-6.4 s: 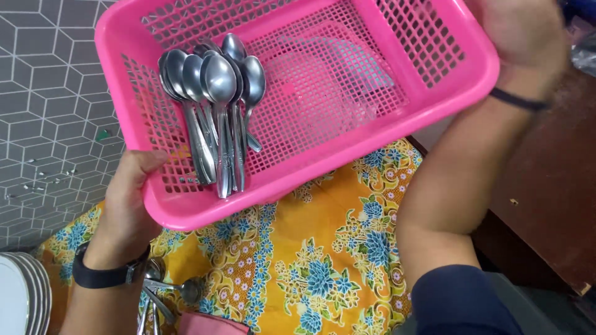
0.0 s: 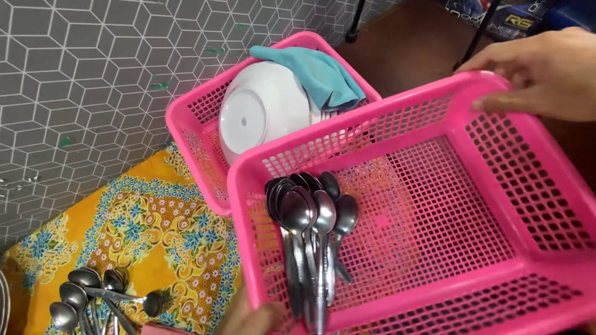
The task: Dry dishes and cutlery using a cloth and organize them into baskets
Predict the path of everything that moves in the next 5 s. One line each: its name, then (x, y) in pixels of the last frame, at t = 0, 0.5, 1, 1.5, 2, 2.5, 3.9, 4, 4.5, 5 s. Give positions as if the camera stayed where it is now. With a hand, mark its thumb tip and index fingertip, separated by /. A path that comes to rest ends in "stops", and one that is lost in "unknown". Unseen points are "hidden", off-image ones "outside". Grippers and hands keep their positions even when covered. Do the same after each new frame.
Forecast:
pink plastic basket with spoons: (410, 219) (452, 227) (450, 223) (513, 182) (507, 145) (507, 145) hidden hidden hidden hidden
small bunch of metal spoons: (98, 302) (98, 302) (98, 302) (98, 302) (98, 302) (98, 302) outside outside outside outside
right hand: (477, 106)/(460, 80) (473, 108)/(471, 116) (492, 132)/(482, 129) (564, 79)/(566, 53) (472, 28)/(474, 7) (159, 211)/(146, 213) outside/(142, 321) outside/(140, 325) (79, 309)/(74, 313) (69, 324)/(70, 308)

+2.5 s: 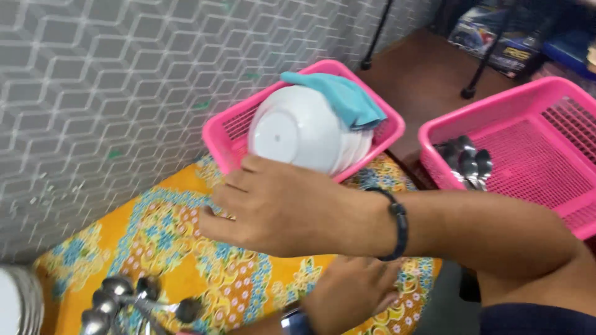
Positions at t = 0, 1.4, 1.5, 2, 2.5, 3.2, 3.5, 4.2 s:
small bunch of metal spoons: (130, 307) outside outside outside outside outside outside outside
left hand: (399, 296)/(404, 256) outside outside outside outside outside outside outside
right hand: (220, 213)/(208, 215) outside/(167, 331) outside/(165, 334) (113, 315)/(105, 319) (93, 332)/(94, 316) (104, 312)/(112, 299) outside/(88, 311) outside

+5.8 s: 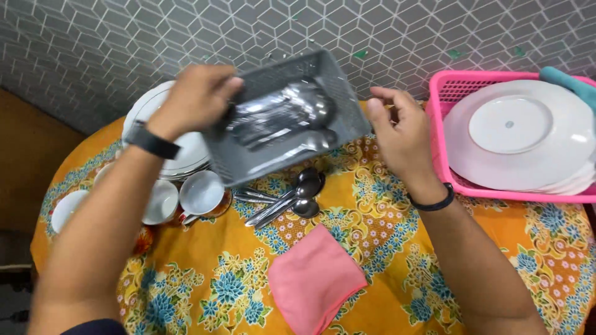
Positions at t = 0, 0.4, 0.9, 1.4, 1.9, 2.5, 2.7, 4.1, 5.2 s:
gray cutlery basket: (282, 116) (321, 125) (330, 126) (338, 104) stops
pink cloth: (315, 279) (315, 279) (315, 279) (315, 279) (306, 259) (375, 132) (353, 142) (338, 146) (363, 127)
metal spoon: hidden hidden hidden hidden hidden hidden (308, 161) (323, 184) (309, 163)
large stack of metal spoons: (282, 114) (326, 128) (341, 107) stops
left hand: (236, 82)/(232, 92) (296, 95)/(290, 96) (375, 204)/(355, 199) (324, 202)/(315, 198) (294, 206)/(286, 204) (298, 194)/(302, 182) (304, 160)/(313, 174) (323, 199)/(329, 203) (303, 187)/(317, 190)
right hand: (372, 101)/(367, 91) (371, 124)/(375, 124) (372, 126)/(384, 106) (335, 184)/(335, 175) (338, 242)/(333, 238) (408, 117)/(398, 103) (372, 134)/(362, 125) (335, 171)/(332, 164) (375, 142)/(365, 136)

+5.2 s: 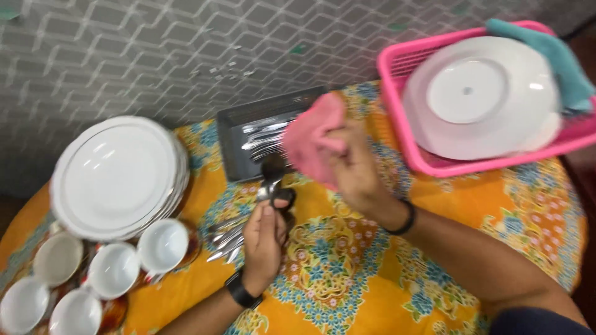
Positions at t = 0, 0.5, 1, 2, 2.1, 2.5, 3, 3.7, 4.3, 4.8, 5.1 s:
pink cloth: (312, 140) (299, 170) (306, 181) (302, 179) (307, 172) (308, 168) (298, 184) (296, 174) (289, 189) (294, 179) (297, 188)
metal spoon: (272, 181) (300, 212) (304, 226) (307, 227) (310, 222) (304, 200) (306, 203) (308, 185) (300, 166) (293, 170) (277, 171)
left hand: (270, 209)/(287, 207) (298, 226)/(307, 229) (302, 233)/(308, 228) (307, 237)/(306, 238) (306, 237)/(308, 236) (299, 228)/(307, 235) (299, 229)/(307, 231) (302, 233)/(311, 237) (293, 226)/(286, 246) (311, 251)/(319, 245) (272, 177)/(270, 179)
right hand: (330, 150)/(319, 146) (305, 188)/(299, 183) (305, 208)/(302, 198) (294, 204)/(294, 194) (311, 189)/(305, 183) (309, 169)/(302, 165) (308, 175)/(317, 181) (297, 196)/(292, 185) (297, 207)/(286, 195) (298, 193)/(288, 188) (299, 198)/(289, 202)

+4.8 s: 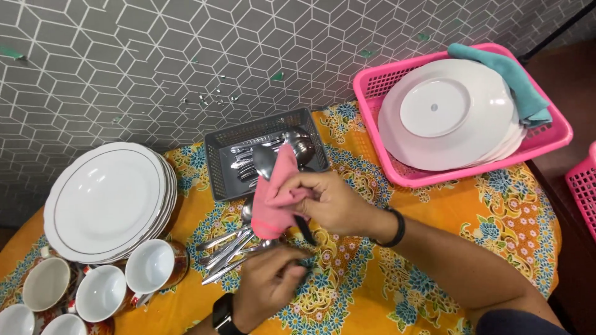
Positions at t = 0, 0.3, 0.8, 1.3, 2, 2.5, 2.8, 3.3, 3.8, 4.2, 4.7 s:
pink cloth: (277, 194) (279, 201) (272, 205) (358, 116) (345, 127) (344, 127) (342, 129) (342, 129) (335, 123) (297, 152) (342, 122)
metal spoon: (277, 186) (262, 187) (249, 166) (292, 158) hidden hidden hidden hidden hidden hidden hidden
large stack of metal spoons: (268, 154) (268, 154) (268, 154) (268, 154) (281, 142) (276, 143) (276, 143) (285, 140) (265, 145) stops
left hand: (295, 263)/(304, 258) (257, 192)/(256, 195) (253, 175)/(255, 183) (289, 164)/(288, 169) (279, 157)/(277, 146) (282, 180)/(278, 178) (282, 170)/(279, 168) (283, 159)/(278, 138) (247, 230)/(249, 227) (244, 232)/(249, 216) (246, 211)/(244, 211)
right hand: (282, 207)/(273, 203) (282, 212)/(273, 216) (274, 219)/(263, 229) (380, 111)/(393, 92) (350, 131)/(345, 119) (345, 131)/(337, 128) (341, 132)/(333, 129) (340, 133)/(334, 135) (330, 141)/(327, 148) (327, 131)/(319, 129) (338, 87)/(325, 86)

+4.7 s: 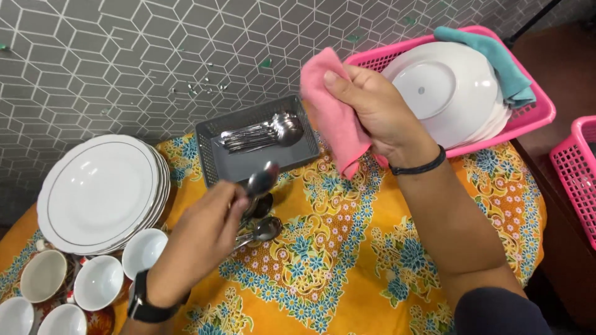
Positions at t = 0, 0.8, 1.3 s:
pink cloth: (335, 112) (300, 131) (299, 152)
metal spoon: (256, 186) (276, 175) (280, 170)
left hand: (243, 205)/(241, 205) (275, 175)/(286, 176) (276, 167)/(282, 166)
right hand: (330, 76)/(317, 76) (289, 174)/(286, 155) (295, 178)/(294, 151)

